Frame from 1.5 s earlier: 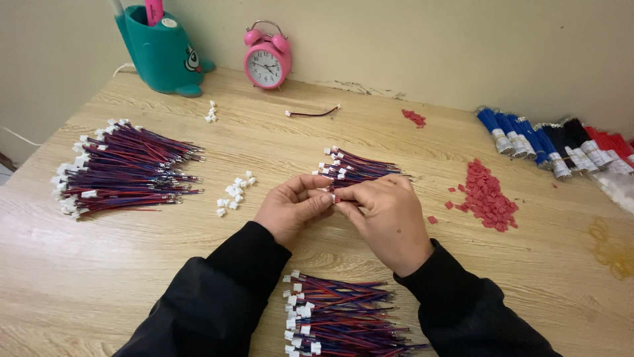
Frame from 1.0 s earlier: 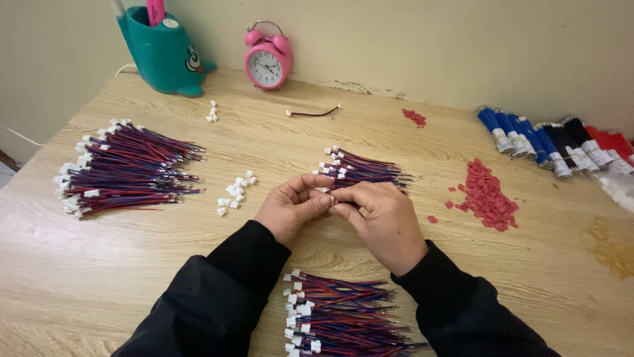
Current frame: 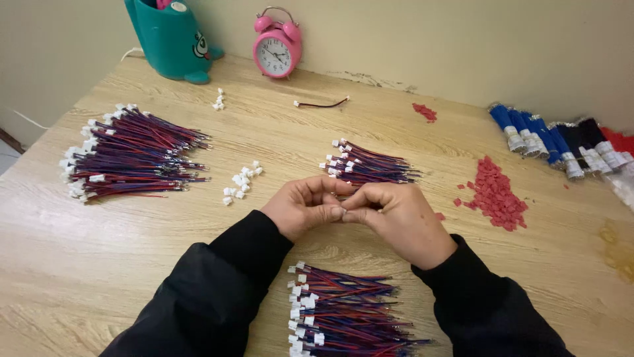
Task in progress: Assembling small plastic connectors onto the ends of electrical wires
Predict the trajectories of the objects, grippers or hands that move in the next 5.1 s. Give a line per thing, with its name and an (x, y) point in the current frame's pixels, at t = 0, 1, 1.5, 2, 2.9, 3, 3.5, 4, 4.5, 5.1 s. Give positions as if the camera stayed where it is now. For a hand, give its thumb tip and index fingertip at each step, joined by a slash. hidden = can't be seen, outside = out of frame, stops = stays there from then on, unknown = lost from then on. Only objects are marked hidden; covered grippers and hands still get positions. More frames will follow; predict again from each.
red and blue wire pair with white connector: (342, 206) (337, 249) (352, 280) stops
red and blue wire pair with white connector: hidden (354, 200) (366, 211) (378, 202) (381, 203) (380, 204) (378, 197) (375, 196) (410, 212) (392, 213)
small red plastic piece: (440, 216) (440, 216) (440, 216) (440, 216) (427, 276) (414, 303) (407, 320) stops
small red plastic piece: hidden hidden hidden hidden (421, 217) (418, 217) (403, 217) hidden hidden hidden
left hand: (343, 210)/(346, 188) (333, 178)/(335, 171) (331, 185)/(336, 182) (337, 189)/(347, 185) (338, 192)/(347, 186) (338, 192)/(347, 186) (334, 188)/(343, 182) (335, 186)/(343, 177) (371, 191)/(380, 191) (352, 197)/(357, 195)
right hand: (341, 213)/(339, 206) (334, 252)/(341, 249) (371, 241)/(376, 226) (458, 219)/(457, 212) (475, 207)/(470, 195) (475, 208)/(469, 196) (407, 224)/(407, 216) (420, 229)/(422, 224) (420, 232)/(424, 226) (428, 238)/(429, 230)

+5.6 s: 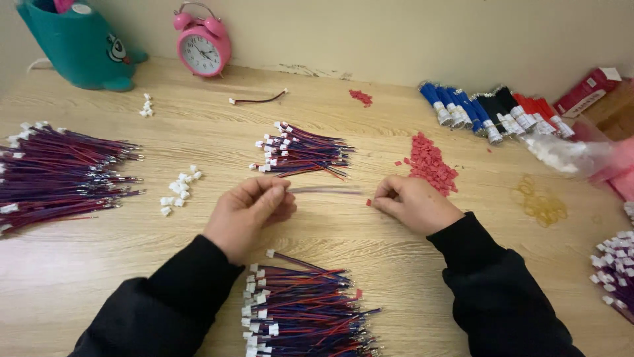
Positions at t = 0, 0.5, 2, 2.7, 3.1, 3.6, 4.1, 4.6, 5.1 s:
red and blue wire pair with white connector: (323, 189) (320, 179) (298, 182) (299, 183) (289, 186) (300, 184) (291, 188) (291, 189) (294, 193)
small red plastic piece: (369, 202) hidden hidden (282, 183) (285, 185) (287, 184) hidden hidden hidden
left hand: (282, 190)/(287, 184) (286, 180)/(288, 174) (286, 183)/(280, 163) (285, 180)/(278, 164) (283, 182)/(278, 165) (286, 185)/(280, 164) (285, 186)/(281, 164) (288, 191)/(283, 161) (299, 196)/(296, 166)
right hand: (375, 204)/(375, 198) (368, 206)/(367, 199) (283, 188)/(280, 183) (286, 185)/(278, 165) (287, 188)/(281, 177) (284, 190)/(279, 170) (280, 191)/(278, 185) (293, 193)/(287, 188) (290, 194)/(287, 189)

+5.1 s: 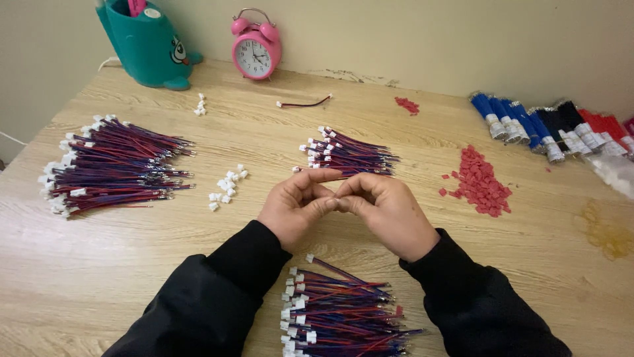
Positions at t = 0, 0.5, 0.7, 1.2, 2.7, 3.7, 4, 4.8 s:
red and blue wire pair with white connector: (340, 199) (334, 241) (331, 257) (346, 270) stops
red and blue wire pair with white connector: hidden (347, 181) (347, 181) (348, 205) (359, 220) (344, 183) (343, 186) (337, 185)
left hand: (342, 202)/(341, 172) (325, 185)/(322, 169) (324, 184)/(320, 172) (336, 200)/(340, 192) (329, 188)/(331, 185) (319, 181)/(318, 171) stops
right hand: (335, 200)/(332, 194) (329, 255)/(340, 245) (325, 258)/(337, 253) (357, 205)/(358, 207) (433, 255)/(443, 253) (323, 184)/(321, 168) (318, 188)/(320, 172) (319, 186)/(321, 180)

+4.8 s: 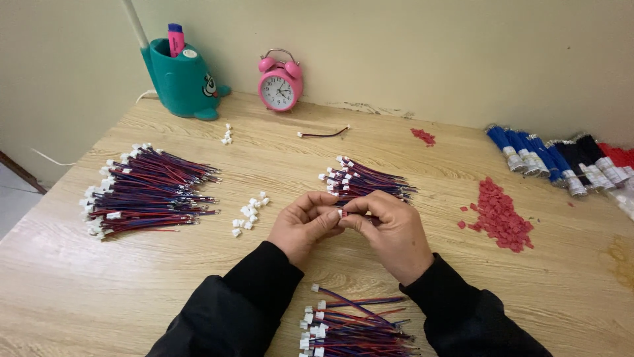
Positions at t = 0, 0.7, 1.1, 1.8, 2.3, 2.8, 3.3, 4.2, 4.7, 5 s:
red and blue wire pair with white connector: (357, 215) (350, 216) (352, 224) (345, 223) (343, 217) (344, 219) (349, 234) (359, 290) stops
red and blue wire pair with white connector: hidden hidden hidden hidden hidden hidden (359, 207) (370, 230) (370, 225) (331, 198)
left hand: (338, 211)/(336, 199) (340, 216)/(338, 199) (344, 225)/(346, 204) (341, 217)/(338, 193) (340, 210)/(336, 191) (340, 211)/(339, 196) (332, 206)/(329, 187) (341, 219)/(342, 206) (338, 215)/(340, 204) (319, 198)/(320, 186)
right hand: (340, 216)/(342, 211) (348, 216)/(345, 211) (352, 226)/(349, 221) (349, 221)/(344, 217) (349, 217)/(346, 213) (349, 220)/(346, 211) (335, 293)/(348, 280) (473, 207)/(468, 203) (467, 211)/(463, 206) (460, 215)/(463, 218)

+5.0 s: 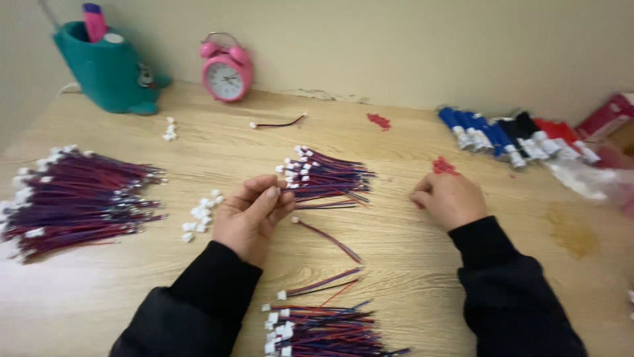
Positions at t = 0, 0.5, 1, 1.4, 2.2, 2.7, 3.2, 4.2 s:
red and blue wire pair with white connector: (287, 190) (285, 184) (283, 175) (298, 197) (288, 195) (291, 198) (289, 199) (301, 211)
small red plastic piece: hidden hidden hidden (306, 203) (292, 198) (293, 200) (292, 202) hidden
left hand: (274, 192)/(275, 179) (267, 186)/(267, 174) (268, 183)/(263, 173) (291, 196)/(294, 186) (286, 197)/(285, 184) (286, 199)/(283, 185) (285, 201)/(283, 185) (307, 219)/(304, 194)
right hand: (416, 196)/(419, 199) (398, 172)/(397, 172) (323, 207)/(315, 198) (312, 211)/(307, 198) (296, 202)/(285, 188) (294, 205)/(290, 200) (296, 204)/(290, 200) (305, 219)/(300, 213)

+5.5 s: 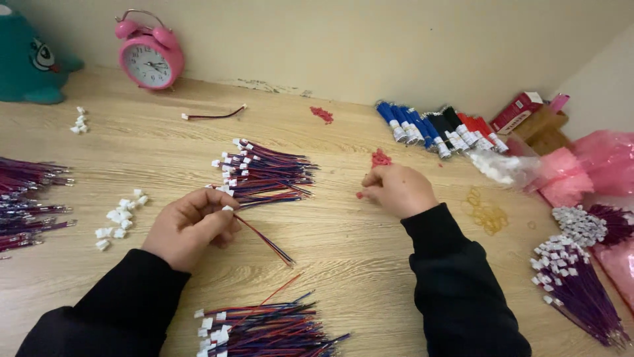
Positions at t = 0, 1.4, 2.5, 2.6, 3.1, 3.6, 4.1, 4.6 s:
red and blue wire pair with white connector: (263, 237) (270, 226) (270, 207) (271, 212) (277, 208) (241, 195) (232, 197) (246, 198)
small red plastic piece: (360, 195) hidden (351, 182) (351, 182) (320, 186) (280, 191) (226, 198) (226, 197)
left hand: (230, 215)/(235, 204) (236, 206)/(241, 204) (238, 210)/(240, 193) (239, 210)/(242, 198) (239, 205)/(242, 196) (234, 199)/(231, 187) (226, 197)/(224, 187) (224, 198)/(221, 186)
right hand: (365, 196)/(367, 189) (341, 210)/(342, 201) (356, 187)/(356, 179) (353, 188)/(355, 180) (343, 175)/(340, 171) (235, 191)/(223, 187) (234, 205)/(215, 176) (229, 203)/(227, 194)

